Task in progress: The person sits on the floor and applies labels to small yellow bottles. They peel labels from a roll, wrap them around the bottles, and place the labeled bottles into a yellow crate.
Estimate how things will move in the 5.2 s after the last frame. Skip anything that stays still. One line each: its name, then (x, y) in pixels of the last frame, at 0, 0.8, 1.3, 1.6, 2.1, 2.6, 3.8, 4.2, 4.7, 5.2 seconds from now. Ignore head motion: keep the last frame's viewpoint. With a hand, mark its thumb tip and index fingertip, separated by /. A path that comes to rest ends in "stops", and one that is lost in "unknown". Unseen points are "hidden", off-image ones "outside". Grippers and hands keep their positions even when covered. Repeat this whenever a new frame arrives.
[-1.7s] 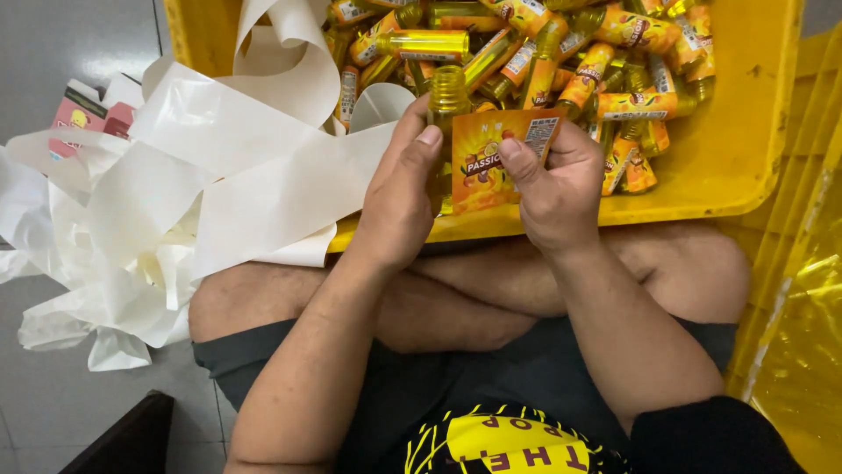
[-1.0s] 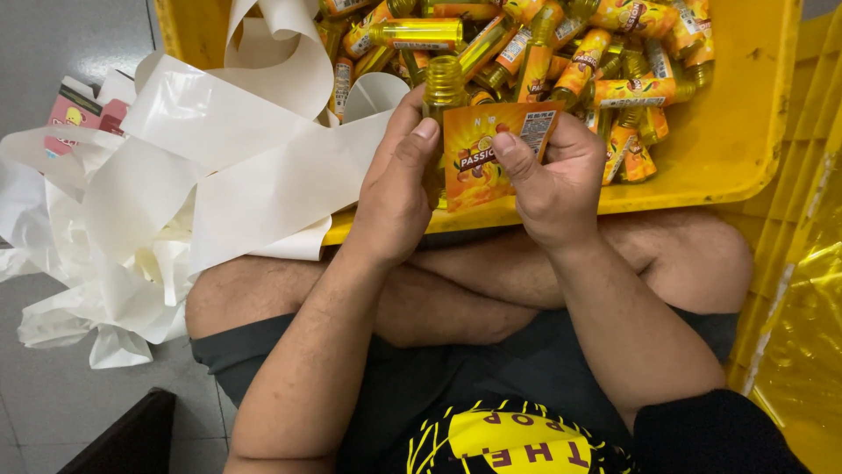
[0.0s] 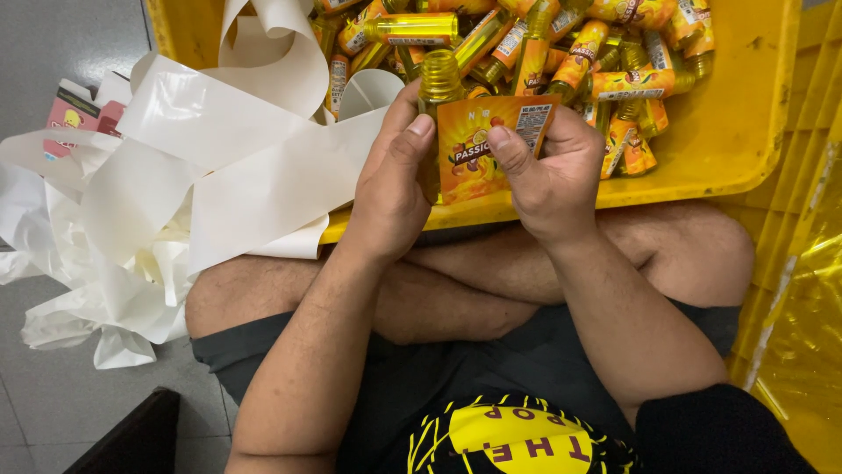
small yellow bottle: (439, 124) (443, 127) (433, 127) (434, 125) (423, 123) (428, 121) (479, 139) (479, 133) (465, 121) (430, 148)
orange Passion label: (491, 147) (488, 149) (471, 143) (476, 136) (467, 138) (471, 137) (488, 157) (486, 150) (473, 134) (453, 145)
left hand: (423, 129)/(447, 76) (421, 128)/(453, 75) (411, 129)/(454, 72) (485, 209)/(424, 66) (416, 108)/(446, 79) (440, 148)/(431, 62) (469, 178)/(485, 123) (463, 162)/(475, 120) (444, 148)/(452, 109) (438, 171)/(433, 139)
right hand: (499, 135)/(499, 138) (497, 138)/(494, 136) (506, 132)/(513, 79) (511, 124)/(525, 69) (499, 126)/(526, 61) (520, 124)/(525, 73) (518, 127)/(558, 63) (515, 127)/(559, 71) (494, 129)/(557, 66) (446, 182)/(473, 100)

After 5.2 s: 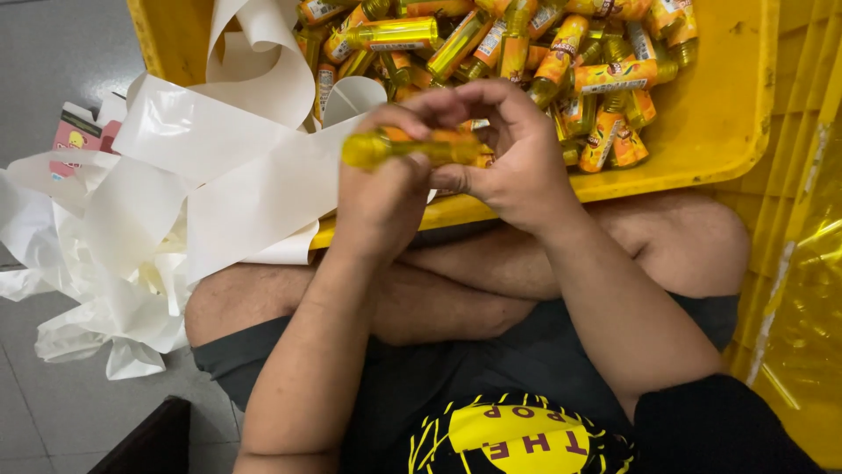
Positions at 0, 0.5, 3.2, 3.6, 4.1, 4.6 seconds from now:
small yellow bottle: (414, 147) (500, 30) hidden hidden hidden hidden
orange Passion label: (437, 144) (506, 40) hidden hidden hidden hidden
label roll with white backing strip: (276, 191) (365, 147) (422, 247) (359, 211) (382, 153) (410, 135)
orange Passion label: hidden hidden (310, 339) (304, 216) (358, 138) (419, 144)
orange Passion label: hidden hidden (416, 270) (414, 190) (460, 162) (503, 136)
left hand: (424, 170)/(416, 138) (367, 134)/(307, 56) (266, 393)/(292, 341) (169, 276)/(165, 229) (294, 157)/(306, 123) (337, 125)/(345, 133)
right hand: (432, 180)/(455, 99) (512, 79)/outside unknown

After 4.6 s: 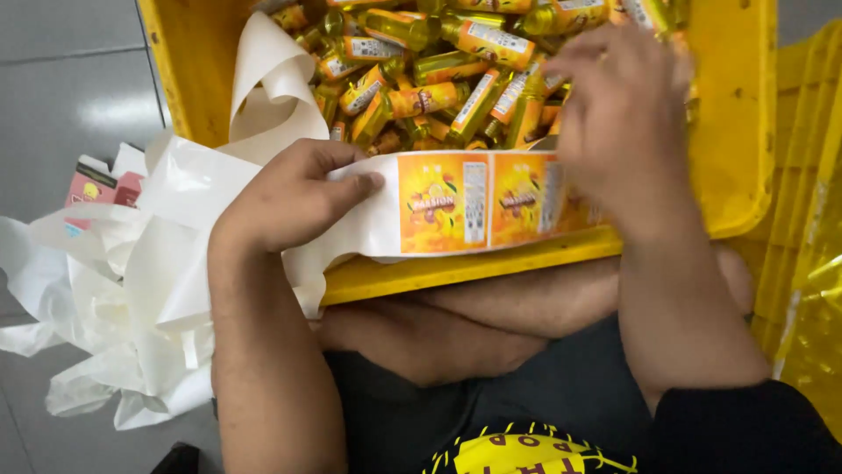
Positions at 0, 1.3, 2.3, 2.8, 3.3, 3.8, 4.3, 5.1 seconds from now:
label roll with white backing strip: (441, 203) (449, 216) (460, 231) (385, 164) (355, 167) stops
orange Passion label: (443, 203) (436, 209) (525, 156) (567, 130) (526, 169) (491, 201) (793, 224) outside
orange Passion label: (529, 200) (470, 171) (466, 170) (432, 154) (428, 121) stops
left hand: (364, 187)/(369, 192) (440, 249)/(441, 248) (435, 241)/(442, 235) (279, 172)/(297, 154) (504, 238)/(471, 143) (473, 207)/(454, 128) (774, 242)/(822, 165) (836, 334)/(817, 323)
right hand: (569, 105)/(543, 75) (445, 270)/(462, 239) (480, 234)/(468, 228) (626, 110)/(609, 111) (535, 174)/(543, 165) (530, 204)/(542, 161) (820, 245)/(812, 238) outside

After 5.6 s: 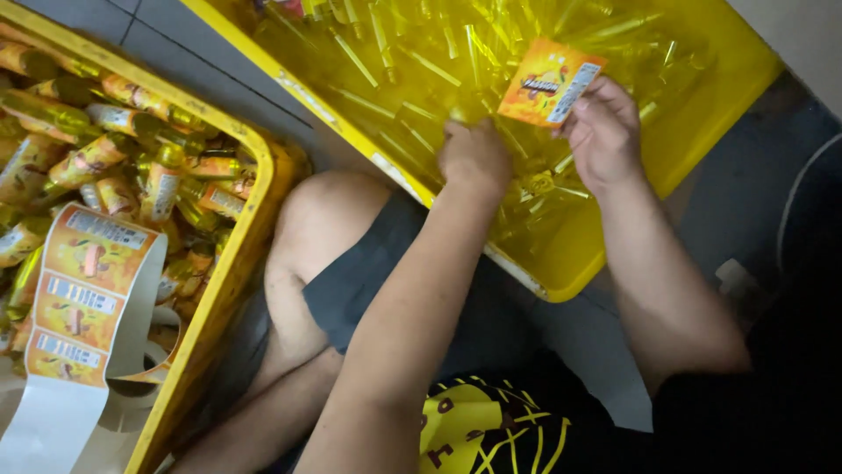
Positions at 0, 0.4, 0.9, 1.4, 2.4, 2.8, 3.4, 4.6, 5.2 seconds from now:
orange Passion label: (551, 84) (491, 122) outside (56, 463) outside outside outside outside outside
small yellow bottle: (463, 121) (323, 203) outside outside outside outside outside outside outside
left hand: (500, 153)/(481, 136) (342, 251)/(295, 203) outside outside outside outside outside outside outside
right hand: (582, 108)/(574, 89) (515, 144)/(518, 119) outside (46, 462)/(53, 448) outside outside outside outside outside/(44, 465)

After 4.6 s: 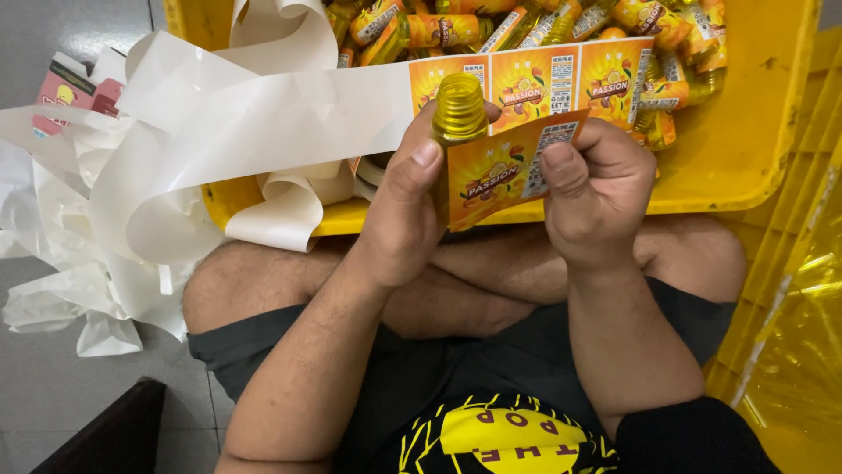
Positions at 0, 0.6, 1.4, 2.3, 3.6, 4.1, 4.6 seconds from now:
orange Passion label: (510, 169) (527, 163) (504, 170) (535, 192) (538, 169) (508, 178) (478, 123)
small yellow bottle: (459, 149) (473, 147) (461, 152) (520, 175) (535, 147) (496, 166) (454, 124)
left hand: (433, 153)/(493, 109) (518, 239)/(492, 93) (395, 141)/(486, 140) (500, 260)/(517, 154) (498, 215)/(499, 141) (508, 224)/(518, 144) (452, 142)/(424, 81)
right hand: (556, 153)/(544, 154) (578, 136)/(564, 154) (546, 147)/(546, 177) (587, 151)/(559, 161) (562, 127)/(567, 144) (508, 190)/(522, 135) (512, 167)/(500, 92)

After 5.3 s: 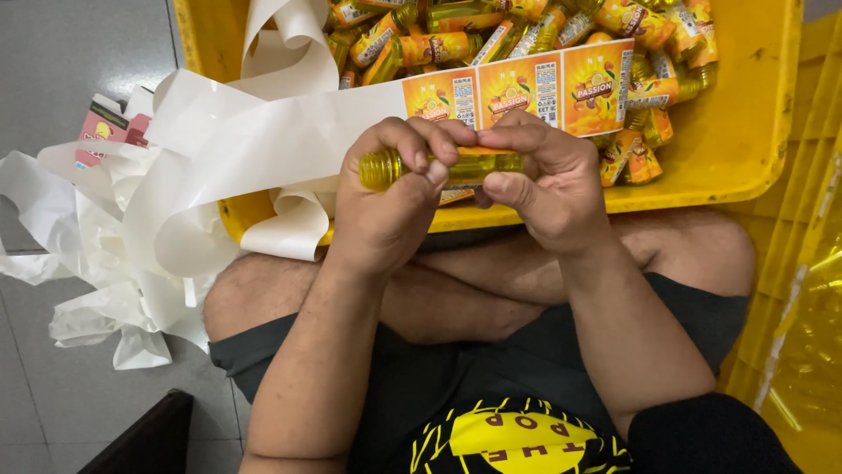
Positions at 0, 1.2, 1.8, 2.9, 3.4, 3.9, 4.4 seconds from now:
label roll with white backing strip: (362, 118) (443, 130) (451, 141) (434, 113) stops
orange Passion label: (467, 162) (459, 48) hidden hidden hidden hidden hidden
small yellow bottle: (441, 166) (453, 56) hidden hidden hidden hidden hidden
orange Passion label: (441, 100) (461, 128) (450, 72) (714, 196) outside outside outside
left hand: (441, 176)/(414, 169) (427, 144)/(425, 137) (439, 137)/(451, 121) (665, 260)/(666, 150) outside outside outside/(831, 399)
right hand: (490, 182)/(485, 145) (432, 165)/(453, 135) (478, 129)/(472, 105) (648, 256)/(670, 216) outside outside outside

